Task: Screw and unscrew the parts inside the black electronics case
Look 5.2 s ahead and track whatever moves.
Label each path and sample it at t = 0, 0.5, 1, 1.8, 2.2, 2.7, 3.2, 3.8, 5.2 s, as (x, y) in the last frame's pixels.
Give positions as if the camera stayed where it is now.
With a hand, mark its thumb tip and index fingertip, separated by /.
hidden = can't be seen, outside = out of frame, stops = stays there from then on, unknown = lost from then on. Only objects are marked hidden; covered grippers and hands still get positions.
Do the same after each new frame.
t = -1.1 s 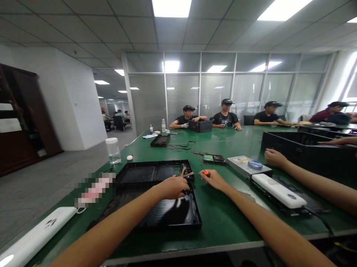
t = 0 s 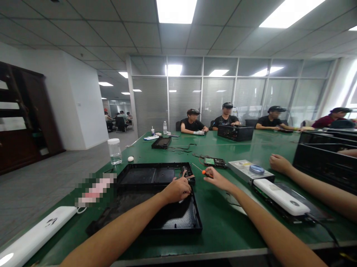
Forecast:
orange-handled screwdriver: (204, 172) (211, 176) (202, 179) (192, 180) (208, 162) (208, 172) (196, 250) hidden (202, 174)
black case half with small circuit board: (150, 211) (150, 212) (151, 212) (149, 212) (150, 213) (149, 214) (156, 219) (161, 174) (161, 174)
black case half with ribbon cables: (155, 175) (155, 175) (155, 175) (155, 175) (155, 175) (155, 175) (155, 176) (157, 197) (155, 207)
left hand: (189, 195)/(190, 197) (189, 195)/(191, 191) (189, 195)/(191, 189) (188, 196)/(191, 190) (191, 197)/(191, 197) (188, 186)/(187, 185) (161, 191)/(162, 186) (161, 224)/(164, 219) (175, 185)/(176, 186)
right hand: (206, 179)/(205, 174) (216, 164)/(215, 167) (210, 170)/(209, 171) (191, 170)/(199, 172) (218, 163)/(218, 169) (203, 185)/(201, 183) (215, 252)/(212, 248) (202, 187)/(198, 184) (203, 179)/(205, 182)

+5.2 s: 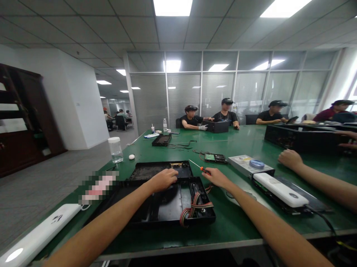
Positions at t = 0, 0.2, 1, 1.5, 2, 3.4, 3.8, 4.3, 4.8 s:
orange-handled screwdriver: (201, 169) (200, 169) (204, 168) (211, 166) (205, 174) (194, 173) (199, 170) (209, 152) (208, 162)
left hand: (176, 181)/(176, 182) (183, 178)/(183, 179) (192, 185)/(194, 186) (192, 186)/(194, 185) (191, 186)/(193, 186) (189, 187)/(191, 187) (188, 186)/(191, 187) (186, 184)/(187, 184) (178, 187)/(169, 187)
right hand: (203, 174)/(205, 177) (201, 176)/(205, 181) (207, 174)/(206, 171) (216, 162)/(218, 165) (210, 169)/(212, 171) (192, 165)/(198, 163) (201, 157)/(204, 163) (214, 154)/(212, 158) (199, 167)/(200, 176)

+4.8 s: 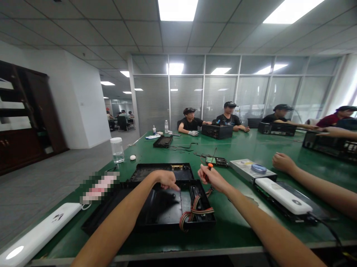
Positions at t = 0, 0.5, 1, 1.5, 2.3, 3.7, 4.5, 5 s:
orange-handled screwdriver: (210, 165) (225, 255) (222, 246) (214, 210) (206, 177) (211, 175) (209, 160) (216, 174)
black case half with small circuit board: (163, 170) (165, 172) (166, 168) (162, 183) (155, 205) stops
black case half with ribbon cables: (156, 205) (166, 208) (166, 208) (158, 173) stops
left hand: (180, 189)/(171, 189) (177, 184)/(173, 185) (170, 178)/(168, 176) (171, 208)/(171, 206) (188, 192)/(190, 191) (191, 195)/(192, 196) (195, 185)/(197, 186) (195, 190)/(196, 192)
right hand: (202, 169)/(203, 179) (220, 236)/(218, 236) (218, 226)/(220, 229) unknown

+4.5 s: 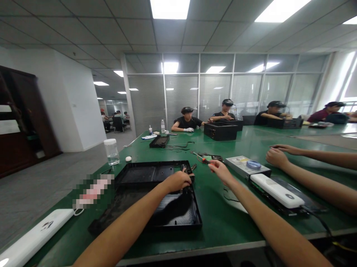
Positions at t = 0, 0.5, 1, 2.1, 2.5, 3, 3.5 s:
orange-handled screwdriver: (204, 159) (211, 172) (210, 175) (202, 176) (192, 175) (198, 175) (213, 163)
left hand: (190, 185)/(192, 186) (191, 190)/(192, 192) (190, 188)/(193, 190) (189, 190)/(195, 183) (189, 191)/(194, 183) (187, 191)/(192, 186) (188, 192)/(191, 194)
right hand: (210, 166)/(210, 162) (217, 158)/(216, 163) (213, 160)/(212, 165) (205, 168)/(206, 170) (191, 167)/(194, 166) (201, 163)/(206, 170) (222, 158)/(222, 163)

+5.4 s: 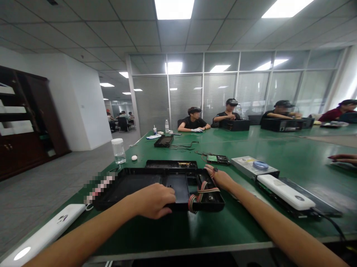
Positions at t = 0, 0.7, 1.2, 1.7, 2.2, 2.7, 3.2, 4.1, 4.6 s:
orange-handled screwdriver: hidden (204, 175) (204, 174) (207, 178) (212, 171) (212, 164) (213, 172) (198, 174) (199, 173)
black case half with ribbon cables: (162, 190) (162, 202) stops
left hand: (171, 215)/(171, 210) (173, 182)/(174, 177) (176, 187)/(178, 186) (186, 184)/(186, 185) (198, 184)/(199, 184) (197, 186)/(199, 187) (197, 188)/(199, 186) (196, 189)/(197, 189) (195, 188)/(196, 188)
right hand: (211, 178)/(205, 171) (205, 179)/(206, 181) (205, 178)/(206, 181) (205, 181)/(210, 187) (210, 174)/(214, 180) (215, 172)/(215, 167) (223, 160)/(221, 164) (194, 164)/(201, 163) (194, 162)/(201, 164)

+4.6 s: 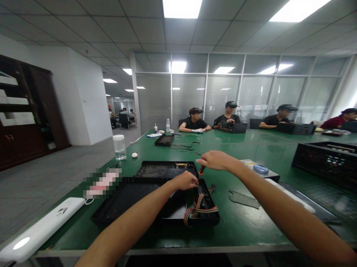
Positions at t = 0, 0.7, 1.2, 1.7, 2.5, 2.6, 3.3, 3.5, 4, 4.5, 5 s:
orange-handled screwdriver: (201, 172) (217, 158) (225, 162) (218, 247) hidden hidden (203, 172) (204, 174) (209, 169) (212, 168) (213, 167)
black case half with small circuit board: (167, 171) (167, 171) (167, 171) (169, 172) (167, 186) (166, 194) (162, 202) stops
black case half with ribbon cables: (161, 202) (161, 202) (161, 202) (168, 207) (166, 168) stops
left hand: (196, 187)/(197, 187) (190, 185)/(191, 187) (178, 191)/(174, 188) (176, 182)/(176, 181) (173, 209)/(175, 205) (170, 220)/(172, 216) (182, 202)/(183, 198) (185, 191)/(186, 192) (193, 186)/(195, 188) (197, 187)/(200, 190) (197, 189)/(200, 191)
right hand: (197, 161)/(204, 163) (216, 164)/(216, 165) (216, 162)/(218, 171) (227, 246)/(217, 240) (198, 183)/(195, 181) (202, 184)/(197, 178) (202, 175)/(200, 176) (202, 176)/(203, 180) (207, 170)/(207, 174) (210, 169)/(210, 173) (211, 169)/(210, 172)

